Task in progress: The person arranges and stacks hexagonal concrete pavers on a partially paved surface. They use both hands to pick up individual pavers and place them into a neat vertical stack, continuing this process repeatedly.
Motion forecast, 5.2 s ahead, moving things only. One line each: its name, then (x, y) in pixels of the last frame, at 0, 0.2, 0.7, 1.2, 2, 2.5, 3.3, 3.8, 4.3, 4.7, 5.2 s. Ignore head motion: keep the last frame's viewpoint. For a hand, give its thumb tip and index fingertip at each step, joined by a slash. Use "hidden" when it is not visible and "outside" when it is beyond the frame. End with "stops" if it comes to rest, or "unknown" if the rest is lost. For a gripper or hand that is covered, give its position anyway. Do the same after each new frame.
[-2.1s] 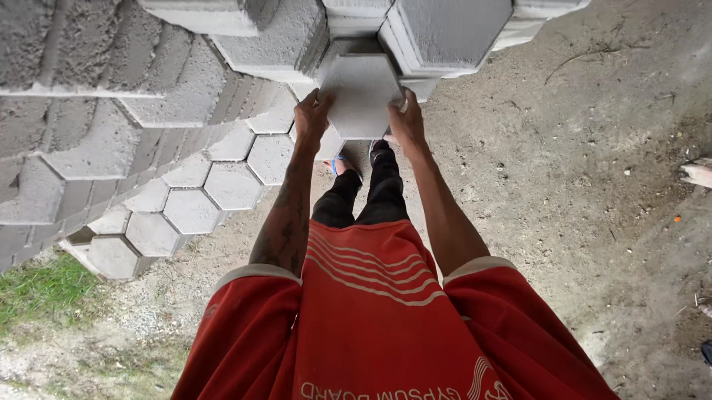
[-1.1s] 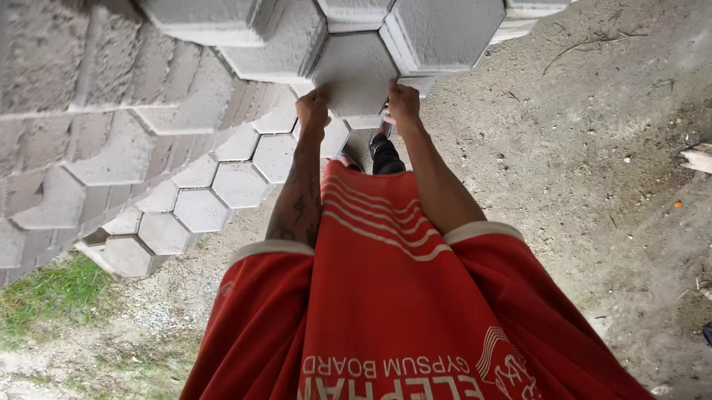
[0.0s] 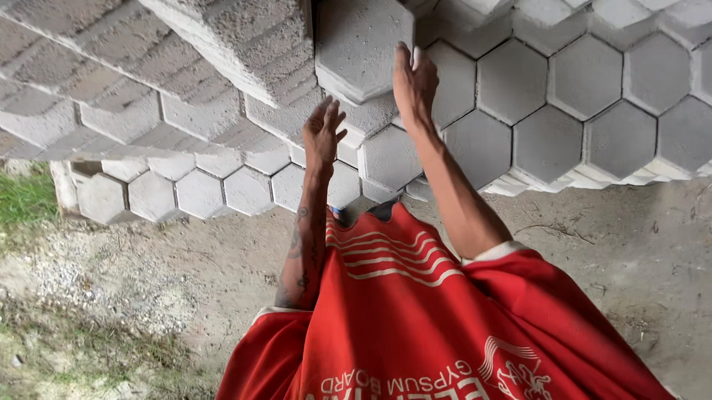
gray hexagonal concrete paver: (362, 44) (371, 66) (373, 77) (387, 153) (398, 181) (402, 160) stops
gray hexagonal concrete paver: hidden hidden hidden hidden hidden hidden hidden (357, 52) (365, 76) (371, 84) (379, 119)
left hand: (335, 106)/(332, 96) (339, 99)/(342, 90) (335, 100)/(325, 90) (343, 157)/(338, 136) (376, 169)/(367, 159) (366, 160)/(370, 160) (364, 162)/(359, 161) (337, 119)/(344, 118) (336, 106)/(326, 96) (335, 113)/(323, 91) (343, 116)/(336, 109)
right hand: (402, 44)/(417, 46) (408, 108)/(398, 117) (406, 44)/(412, 33) (433, 166)/(440, 148) (426, 189)/(428, 189) (420, 177)/(411, 185) (416, 187)/(422, 189) (410, 67)/(414, 61) (387, 122)/(381, 123) (412, 75)/(423, 65) (420, 123)/(425, 111)

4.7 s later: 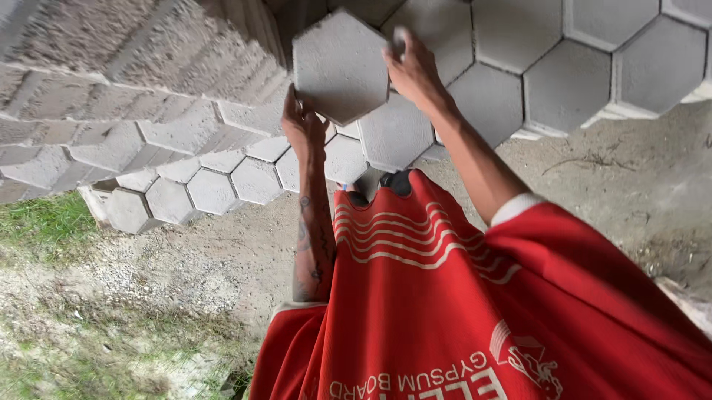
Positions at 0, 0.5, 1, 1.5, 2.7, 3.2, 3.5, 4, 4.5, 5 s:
gray hexagonal concrete paver: (342, 67) (357, 106) (397, 157) (402, 137) (396, 140) stops
left hand: (308, 108)/(291, 84) (314, 114)/(309, 102) (366, 147)/(369, 157) (360, 152)/(371, 156) (365, 183)/(360, 172) (289, 208)/(283, 190) (145, 207)/(145, 170) (8, 208)/outside outside outside
right hand: (385, 49)/(398, 30) (402, 104)/(407, 87) (432, 167)/(429, 161) (442, 151)/(429, 167) (436, 160)/(428, 167) (369, 195)/(381, 188) (287, 159)/(298, 134) outside/(10, 14) (88, 81)/(103, 10) outside

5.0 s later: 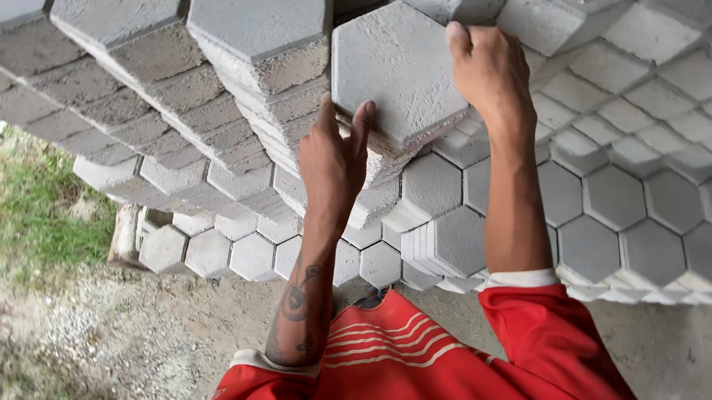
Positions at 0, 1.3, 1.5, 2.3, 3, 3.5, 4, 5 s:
gray hexagonal concrete paver: (398, 72) (396, 262) (375, 288) (383, 252) (382, 248) (386, 242) stops
gray hexagonal concrete paver: hidden hidden hidden hidden hidden hidden (399, 81) (392, 111)
left hand: (370, 105)/(345, 122) (364, 249)/(363, 228) (369, 273)/(360, 257) (369, 248)/(371, 248) (367, 242)/(366, 241) (357, 261)/(354, 261) (355, 203)/(362, 199) (354, 147)/(355, 157)
right hand: (457, 25)/(470, 66) (427, 281)/(437, 279) (401, 297)/(409, 294) (399, 260)/(395, 262) (400, 260)/(400, 261) (393, 279)/(390, 278) (405, 219)/(403, 210) (456, 152)/(462, 136)

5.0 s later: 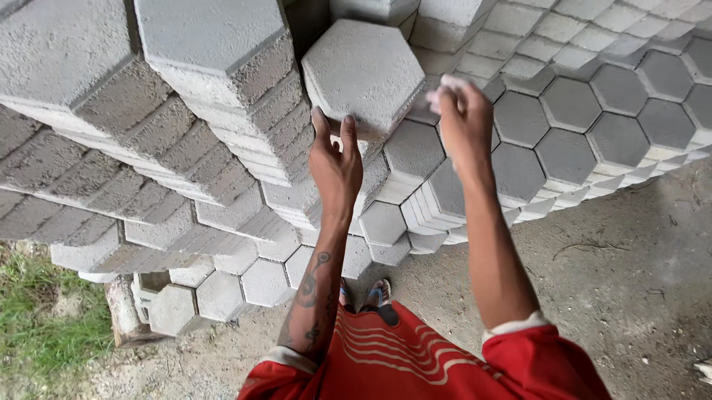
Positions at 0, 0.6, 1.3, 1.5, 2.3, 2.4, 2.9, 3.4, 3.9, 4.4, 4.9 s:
gray hexagonal concrete paver: (363, 78) (378, 87) (389, 116) (404, 159) (396, 227) (396, 221) (395, 214) stops
left hand: (346, 117)/(348, 129) (344, 107)/(317, 92) (348, 142)/(329, 108) (366, 179)/(347, 150) (373, 246)/(362, 237) (375, 237)/(364, 228) (372, 237)/(370, 240) (368, 229)/(368, 230) (368, 241)/(364, 239) (360, 230)/(360, 228) (332, 142)/(326, 128)
right hand: (444, 91)/(442, 76) (416, 84)/(435, 63) (421, 136)/(457, 105) (434, 176)/(452, 151) (408, 242)/(416, 239) (407, 235)/(415, 232) (404, 235)/(406, 237) (405, 232)/(402, 234) (404, 237)/(406, 237) (402, 232)/(402, 234) (414, 105)/(411, 104)

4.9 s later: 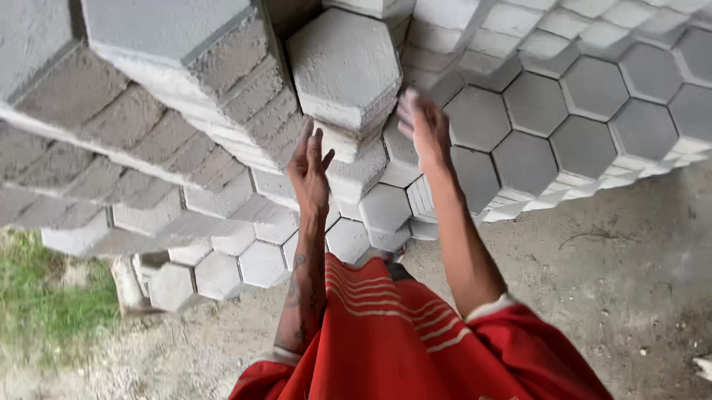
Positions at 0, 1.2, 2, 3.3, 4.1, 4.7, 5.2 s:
gray hexagonal concrete paver: (343, 58) (361, 96) (404, 235) (396, 201) stops
left hand: (315, 136)/(310, 119) (327, 128)/(308, 117) (366, 229)/(368, 213) (371, 215)/(374, 215) (375, 219)/(368, 217) (349, 237)/(349, 234) (337, 159)/(337, 148)
right hand: (409, 94)/(408, 90) (393, 66)/(386, 61) (436, 254)/(442, 243) (410, 218)/(406, 222) (410, 225)/(409, 226) (404, 242)/(408, 245) (408, 114)/(404, 112)

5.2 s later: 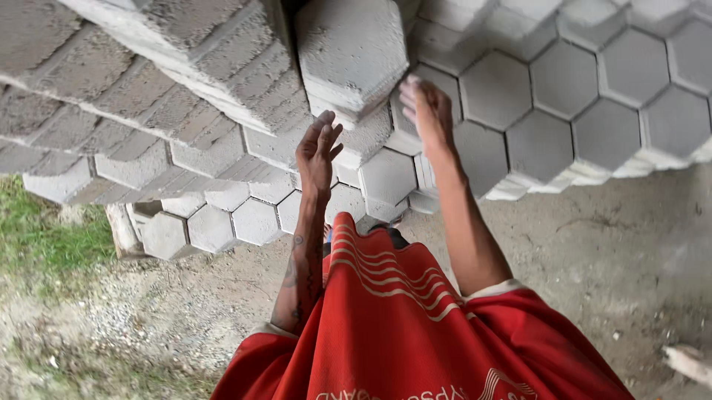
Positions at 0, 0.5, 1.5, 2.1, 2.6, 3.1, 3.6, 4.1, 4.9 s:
gray hexagonal concrete paver: (350, 42) (352, 65) (373, 145) (404, 226) (395, 193) (391, 182) (396, 175) stops
left hand: (329, 127)/(330, 114) (332, 101)/(314, 97) (331, 158)/(320, 130) (374, 213)/(373, 197) (369, 186)/(365, 177) (364, 189)/(367, 193) (367, 180)/(368, 181) (368, 195)/(365, 191) (332, 133)/(333, 123)
right hand: (415, 81)/(411, 78) (400, 101)/(391, 120) (419, 150)/(431, 129) (434, 237)/(440, 227) (417, 197)/(423, 196) (409, 201)/(411, 203) (417, 193)/(410, 197) (414, 199)/(416, 201) (403, 69)/(404, 63)

